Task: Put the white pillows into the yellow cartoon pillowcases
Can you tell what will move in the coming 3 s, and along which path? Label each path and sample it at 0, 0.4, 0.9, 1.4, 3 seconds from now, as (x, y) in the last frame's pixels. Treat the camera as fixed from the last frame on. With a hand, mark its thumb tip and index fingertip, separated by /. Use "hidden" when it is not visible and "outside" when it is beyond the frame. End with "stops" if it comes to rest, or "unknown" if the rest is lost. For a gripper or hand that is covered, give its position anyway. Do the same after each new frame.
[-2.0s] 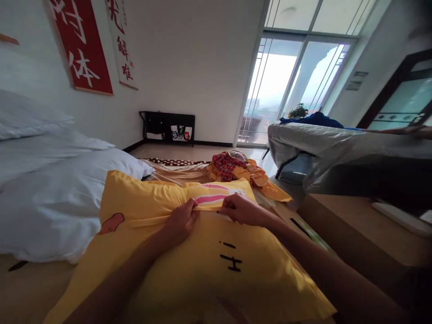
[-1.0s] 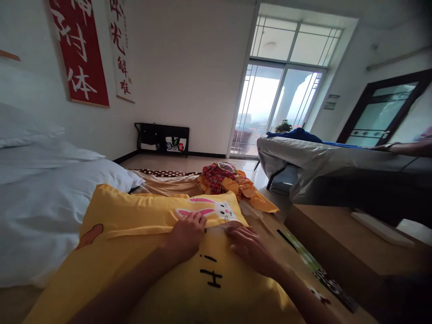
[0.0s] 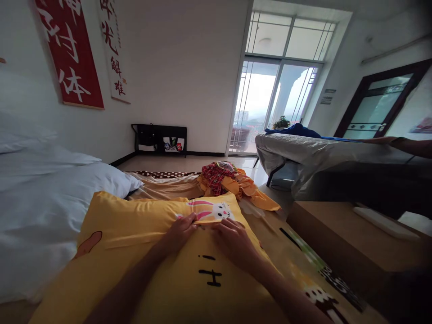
pillow in yellow cartoon pillowcase: (169, 263) (168, 262) (167, 262) (170, 264) (180, 259)
left hand: (196, 224)/(199, 225) (197, 227)/(198, 229) (198, 232)/(201, 234) (198, 230)/(200, 234) (134, 189)/(135, 184)
right hand: (216, 229)/(212, 233) (205, 228)/(204, 235) (215, 230)/(215, 240) (241, 226)/(239, 231) (241, 190)/(236, 189)

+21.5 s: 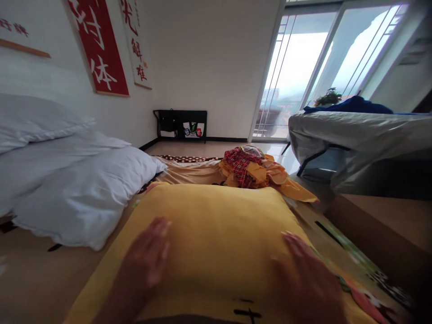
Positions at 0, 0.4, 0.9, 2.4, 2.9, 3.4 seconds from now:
pillow in yellow cartoon pillowcase: (216, 245) (218, 249) (217, 246) (210, 236) (210, 233) (213, 235)
left hand: (160, 247)/(168, 226) (194, 248)/(196, 226) (116, 257)/(115, 233) (172, 193)/(169, 192) (141, 235)/(144, 217) (152, 225)/(160, 209)
right hand: (277, 262)/(284, 238) (243, 254)/(247, 230) unknown

